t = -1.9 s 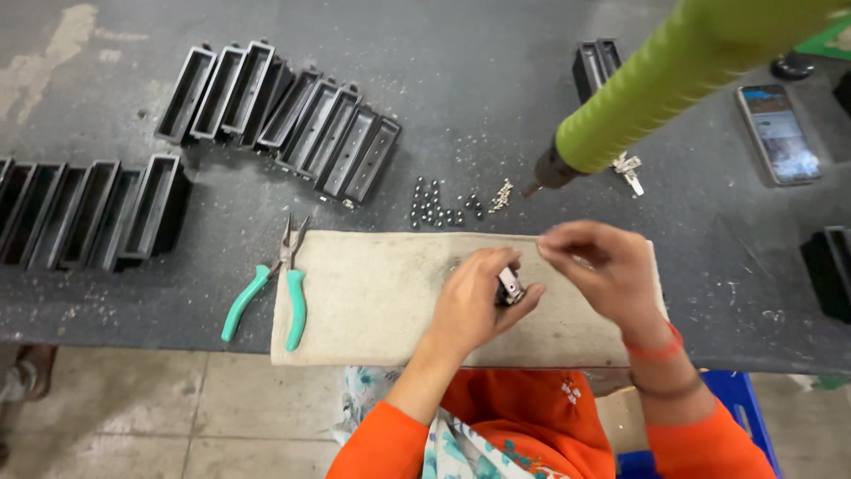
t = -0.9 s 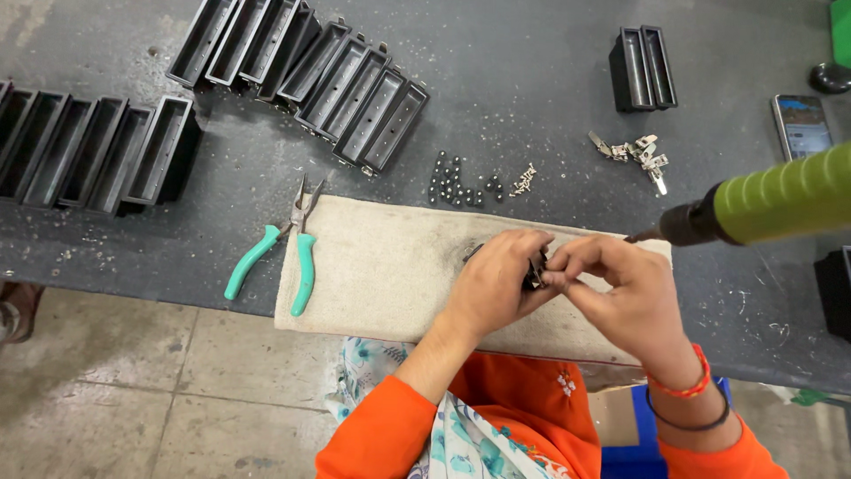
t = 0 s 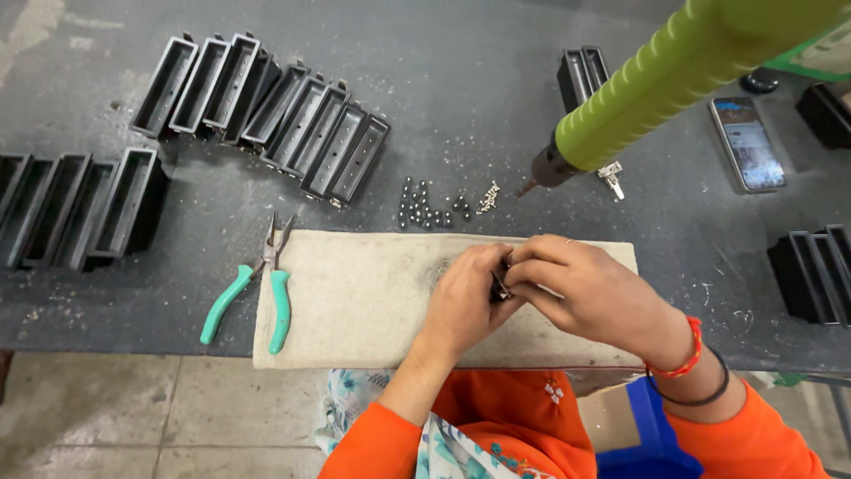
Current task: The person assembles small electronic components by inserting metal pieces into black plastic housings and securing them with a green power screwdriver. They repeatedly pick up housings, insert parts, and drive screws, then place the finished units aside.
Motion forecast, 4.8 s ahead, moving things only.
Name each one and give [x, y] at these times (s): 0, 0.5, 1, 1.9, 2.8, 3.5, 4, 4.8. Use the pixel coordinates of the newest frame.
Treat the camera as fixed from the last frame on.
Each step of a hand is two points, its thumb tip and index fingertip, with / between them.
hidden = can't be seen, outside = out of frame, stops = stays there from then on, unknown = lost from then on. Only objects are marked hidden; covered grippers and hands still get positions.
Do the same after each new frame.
black plastic housing: [499, 285] [503, 289] [504, 289] [492, 287] [487, 282] [485, 281] [486, 284] [445, 287]
left hand: [527, 290]/[507, 250] [528, 292]/[511, 248] [528, 296]/[510, 251] [513, 293]/[499, 248] [505, 290]/[493, 244] [503, 282]/[488, 239] [515, 281]/[488, 244] [510, 309]/[520, 272]
right hand: [523, 298]/[514, 282] [526, 301]/[520, 287] [530, 305]/[521, 291] [516, 300]/[510, 285] [511, 302]/[503, 285] [504, 296]/[502, 281] [515, 282]/[517, 265] [545, 277]/[553, 264]

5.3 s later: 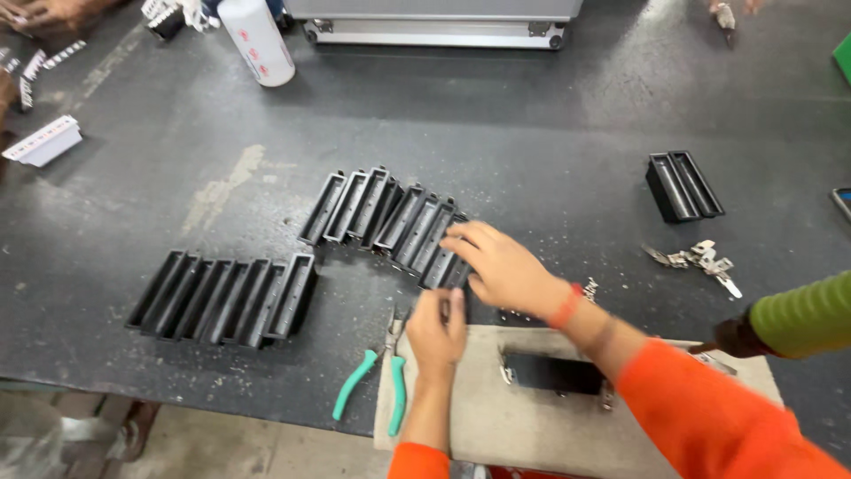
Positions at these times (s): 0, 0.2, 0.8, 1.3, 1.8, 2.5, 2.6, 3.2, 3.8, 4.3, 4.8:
larger bunch of black housings: [428, 237] [429, 242] [434, 241] [536, 166] [594, 129] [570, 125] [570, 125] hidden hidden hidden hidden
smaller bunch of black housings: [351, 208] [351, 208] [351, 208] [351, 208] [351, 208] [349, 216] [352, 216] [361, 225] [557, 106] [670, 89] [661, 114]
left hand: [456, 289]/[450, 299] [458, 289]/[452, 302] [457, 292]/[455, 303] [458, 301]/[456, 313] [475, 304]/[466, 314] [480, 294]/[472, 302] [481, 294]/[473, 302] [481, 294]/[473, 303] [479, 311]/[470, 319] [469, 339]/[461, 347] [461, 297]/[455, 306]
right hand: [477, 273]/[445, 243] [466, 265]/[407, 221] [475, 265]/[408, 231] [530, 194]/[538, 140] [572, 127]/[607, 101] [402, 225]/[361, 210] [411, 229]/[358, 211] [399, 229]/[359, 214] [552, 130]/[568, 92] [649, 114]/[700, 66] unknown

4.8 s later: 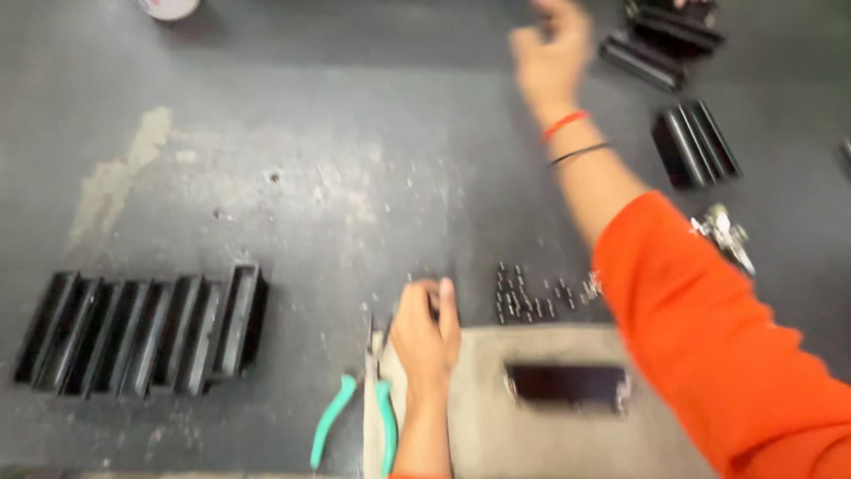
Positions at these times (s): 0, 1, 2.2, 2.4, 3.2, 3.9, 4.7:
black plastic housing: [566, 385] [592, 385] [587, 425] [587, 425] [602, 418] [594, 412] [633, 443]
silver metal spring clip: [624, 392] [602, 378] [568, 366] [562, 365] [620, 396] [598, 404] [591, 407]
left hand: [446, 285]/[440, 294] [568, 376]/[558, 329] [564, 392]/[543, 362] [565, 393]/[544, 365] [578, 393]/[561, 361] [581, 398]/[558, 354] [608, 398]/[589, 367]

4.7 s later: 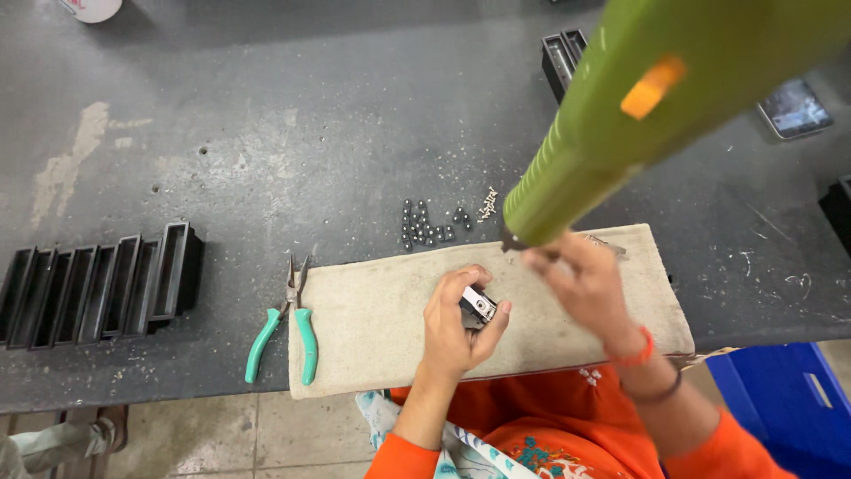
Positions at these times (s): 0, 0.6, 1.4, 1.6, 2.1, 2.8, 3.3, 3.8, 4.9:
black plastic housing: [475, 307] [484, 308] [492, 300] [495, 298] [503, 292] stops
green power screwdriver: [632, 113] [632, 113] [632, 113] [632, 113] [632, 113] [632, 113] [689, 140] [711, 252] [697, 253]
silver metal spring clip: [480, 303] [489, 301] [492, 295] [496, 293] [503, 289] [509, 282] stops
left hand: [508, 301]/[477, 271] [514, 306]/[488, 273] [518, 301]/[486, 270] [519, 299]/[492, 267] [523, 295]/[499, 257] [535, 284]/[498, 255] stops
right hand: [524, 263]/[520, 241] [505, 214]/[503, 207] [509, 302]/[504, 289] [510, 304]/[502, 292] [517, 297]/[513, 289] [560, 280]/[550, 264] [610, 177]/[641, 135] [658, 267]/[669, 249] [645, 263]/[655, 244]

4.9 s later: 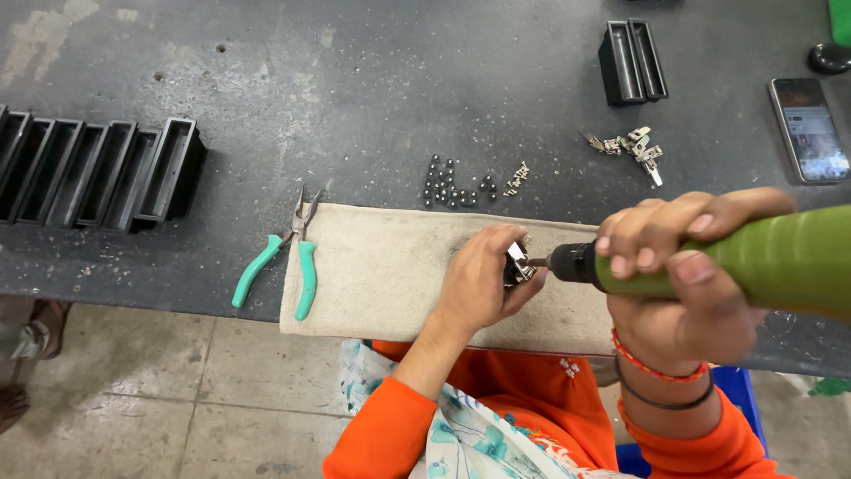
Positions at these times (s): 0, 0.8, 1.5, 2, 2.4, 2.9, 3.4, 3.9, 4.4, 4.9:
green power screwdriver: [725, 262] [726, 260] [738, 267] [730, 267] [727, 263] [725, 260] [733, 246] [753, 31] stops
left hand: [544, 270]/[520, 230] [543, 272]/[520, 230] [542, 272]/[519, 229] [543, 273]/[519, 229] [543, 271]/[520, 230] [545, 272]/[520, 232] [544, 268]/[518, 231] [537, 272]/[512, 235] [529, 280]/[513, 236] [529, 271]/[513, 229]
right hand: [694, 256]/[707, 240] [686, 257]/[699, 242] [717, 263]/[727, 243] [696, 263]/[710, 244] [695, 259]/[708, 232] [676, 258]/[696, 230] [693, 246]/[712, 217] [590, 283]/[605, 263] [535, 286]/[526, 271] [527, 274]/[525, 258]

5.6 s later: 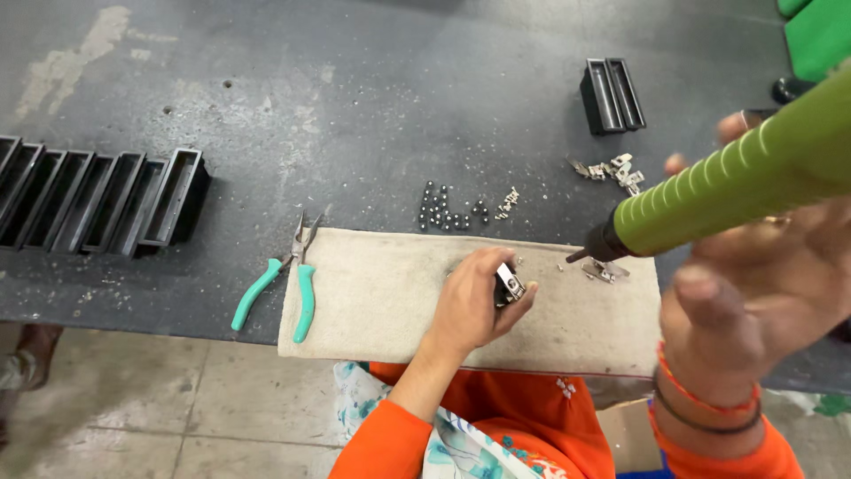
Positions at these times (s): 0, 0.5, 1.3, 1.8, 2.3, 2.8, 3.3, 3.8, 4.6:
black plastic housing: [505, 286] [502, 288] [505, 288] [508, 286] [505, 285] [475, 292] [439, 281] [475, 291] [508, 288]
green power screwdriver: [731, 180] [722, 156] stops
silver metal spring clip: [511, 281] [507, 283] [510, 284] [513, 283] [509, 281] [477, 279] [447, 278] [470, 280] [512, 283]
left hand: [533, 286]/[508, 251] [528, 293]/[503, 251] [527, 292]/[509, 252] [529, 291]/[513, 248] [530, 289]/[510, 246] [500, 305]/[485, 259] [470, 301]/[441, 252] [492, 299]/[480, 255] [527, 295]/[513, 252]
right hand: [686, 283]/[775, 214] [530, 294]/[514, 277] [528, 302]/[516, 283] [530, 298]/[522, 280] [528, 296]/[522, 278] [514, 315]/[497, 287] [481, 303]/[461, 280] [512, 311]/[503, 290] [522, 293]/[543, 296]

